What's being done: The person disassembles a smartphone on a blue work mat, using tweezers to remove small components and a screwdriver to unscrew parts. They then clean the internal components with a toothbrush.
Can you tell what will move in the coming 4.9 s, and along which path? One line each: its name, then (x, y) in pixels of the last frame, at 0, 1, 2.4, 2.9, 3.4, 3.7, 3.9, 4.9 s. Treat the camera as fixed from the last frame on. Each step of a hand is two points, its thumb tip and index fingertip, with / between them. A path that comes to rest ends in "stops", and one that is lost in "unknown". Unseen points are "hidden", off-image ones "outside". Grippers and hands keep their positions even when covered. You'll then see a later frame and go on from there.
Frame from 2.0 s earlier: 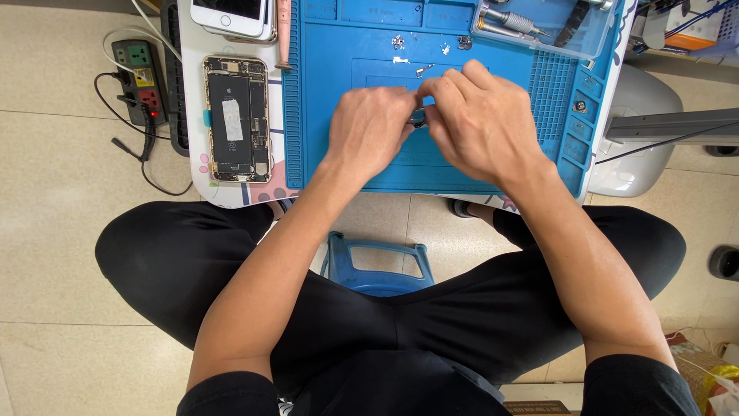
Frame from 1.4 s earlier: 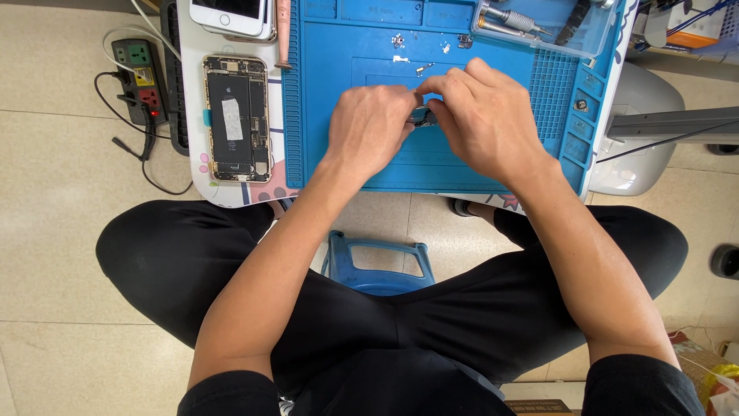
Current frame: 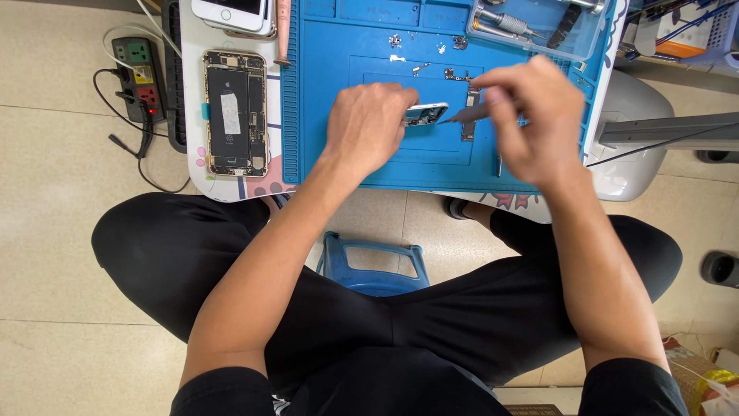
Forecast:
silver precision screwdriver: (473, 112) outside (535, 17) stops
curved metal tweezers: (500, 162) (500, 162) (500, 162) (500, 162) (532, 128) (569, 115) (589, 106) (607, 76)
left hand: (387, 112)/(396, 121) (400, 115)/(396, 118) (429, 130)/(420, 107) (412, 123)/(410, 102) (392, 121)/(403, 111) (394, 123)/(404, 112) (389, 113)/(401, 111) (408, 124)/(398, 115)
right hand: (494, 87)/(477, 88) (561, 8)/outside (442, 122)/(440, 111) (516, 99)/(520, 104) (523, 123)/(527, 123) (559, 105)/(547, 96) (561, 97)/(568, 86) (574, 73)/(567, 78)

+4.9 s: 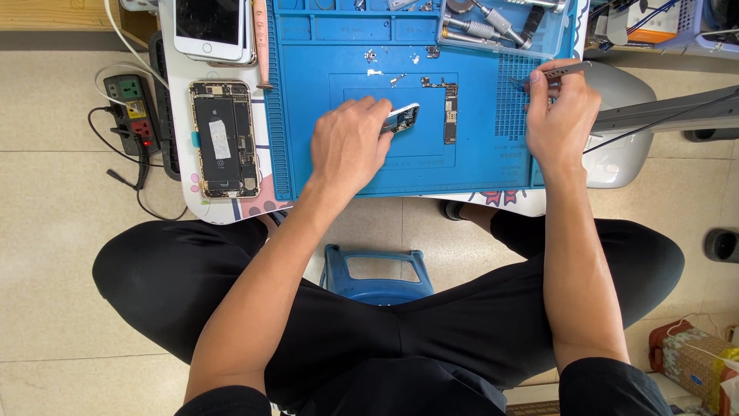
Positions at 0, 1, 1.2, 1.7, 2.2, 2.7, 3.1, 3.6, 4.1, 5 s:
curved metal tweezers: (557, 73) (547, 76) (546, 76) (459, 125) (431, 132) (431, 131) (432, 130) (431, 130) (429, 131) (425, 135)
left hand: (390, 133)/(378, 125) (393, 133)/(380, 124) (393, 134)/(380, 123) (373, 134)/(386, 115) (372, 128)/(385, 121) stops
right hand: (541, 70)/(536, 76) (533, 76)/(531, 83) (532, 76)/(530, 82) (439, 125)/(435, 125) (414, 134)/(408, 133) (415, 132)/(409, 131) (415, 132)/(409, 131) (414, 131)/(408, 130) (412, 132)/(407, 131) (409, 134)/(404, 134)

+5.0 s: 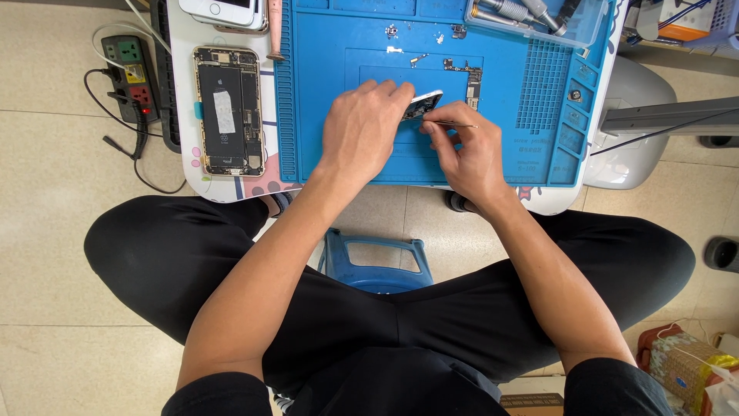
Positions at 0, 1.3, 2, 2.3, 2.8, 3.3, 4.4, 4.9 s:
silver precision screwdriver: (537, 8) (537, 8) (537, 8) (537, 8) (537, 8) (537, 8) outside outside
curved metal tweezers: (447, 122) (447, 121) (447, 121) (456, 119) (584, 92) (551, 108) (542, 115) (542, 115)
right hand: (429, 120)/(424, 120) (431, 120)/(425, 119) (430, 121)/(426, 118) (436, 118)/(433, 113) (570, 82)/(570, 60) (535, 126)/(548, 97) (542, 13)/(554, 8) outside

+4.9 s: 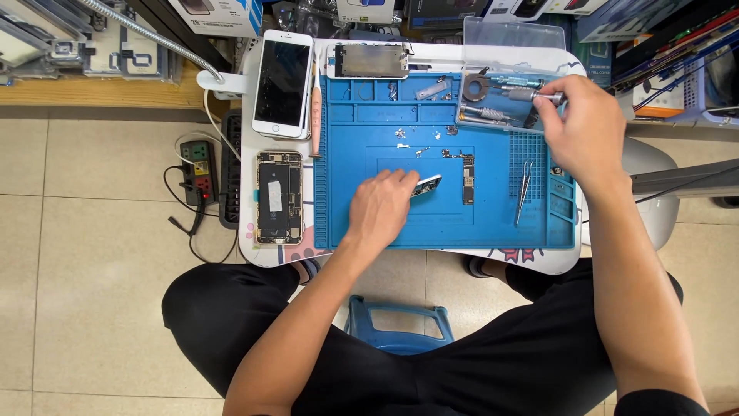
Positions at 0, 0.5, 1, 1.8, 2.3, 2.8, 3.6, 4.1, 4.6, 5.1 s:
silver precision screwdriver: (543, 98) (477, 182) (445, 189) (433, 189) (432, 190) (431, 190) (430, 190) (416, 186) hidden hidden
right hand: (539, 98)/(544, 96) (477, 174)/(480, 174) (441, 189)/(442, 189) (429, 187)/(429, 187) (429, 187)/(429, 187) (428, 187)/(428, 186) (428, 189)/(427, 187) (419, 183)/(415, 181) (418, 181)/(408, 174) (418, 172)/(413, 169)

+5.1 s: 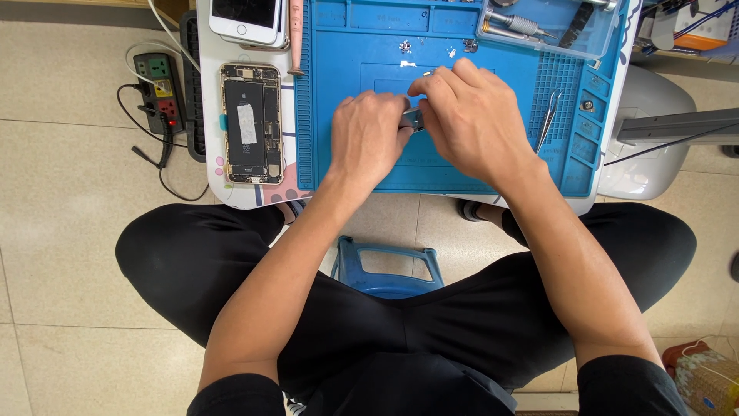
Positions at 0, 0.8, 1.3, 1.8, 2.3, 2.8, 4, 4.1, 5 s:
silver phone rear housing: (410, 120) (408, 119) (409, 119) (409, 120) (409, 120) (407, 123) (416, 105) (416, 106) (426, 121)
silver precision screwdriver: hidden hidden (414, 98) hidden hidden hidden outside (551, 1) (543, 15)
left hand: (400, 121)/(396, 119) (397, 121)/(394, 120) (396, 122)/(391, 125) (397, 122)/(390, 126) (399, 124)/(395, 124) (406, 134)/(399, 120) (437, 107)/(433, 95) (437, 109)/(433, 95) (448, 126)/(445, 110)
right hand: (427, 97)/(422, 92) (433, 94)/(415, 84) (421, 90)/(421, 91) (412, 88)/(420, 92) (420, 90)/(423, 92) (420, 92)/(426, 90) (582, 7)/outside (575, 11)/(569, 3) (462, 115)/(470, 83)

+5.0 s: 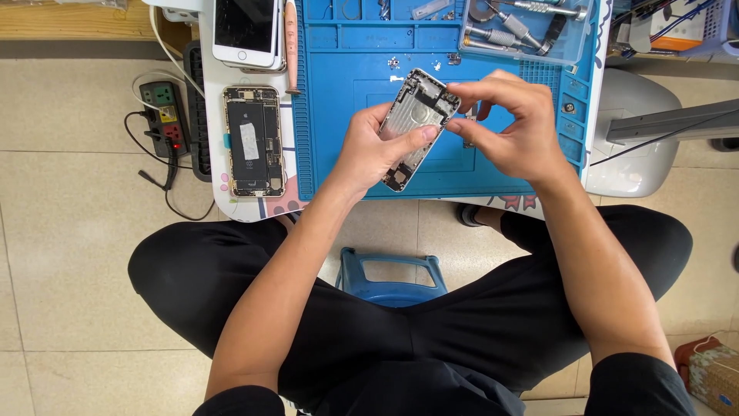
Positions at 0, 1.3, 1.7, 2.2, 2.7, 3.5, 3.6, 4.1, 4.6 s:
silver phone rear housing: (413, 128) (419, 158) (420, 150) (409, 149) stops
left hand: (434, 131)/(431, 118) (427, 164)/(397, 114) (418, 151)/(400, 102) (414, 149)/(391, 103) (412, 147)/(386, 104) (232, 233)/(208, 225) (223, 229)/(191, 221) (222, 227)/(206, 220) (210, 226)/(199, 220)
right hand: (446, 121)/(451, 91) (440, 122)/(437, 117) (458, 110)/(465, 93) (644, 193)/(641, 192) (614, 201)/(607, 218) (621, 200)/(613, 200) (615, 201)/(613, 200) (610, 201)/(611, 198) (627, 207)/(619, 201)

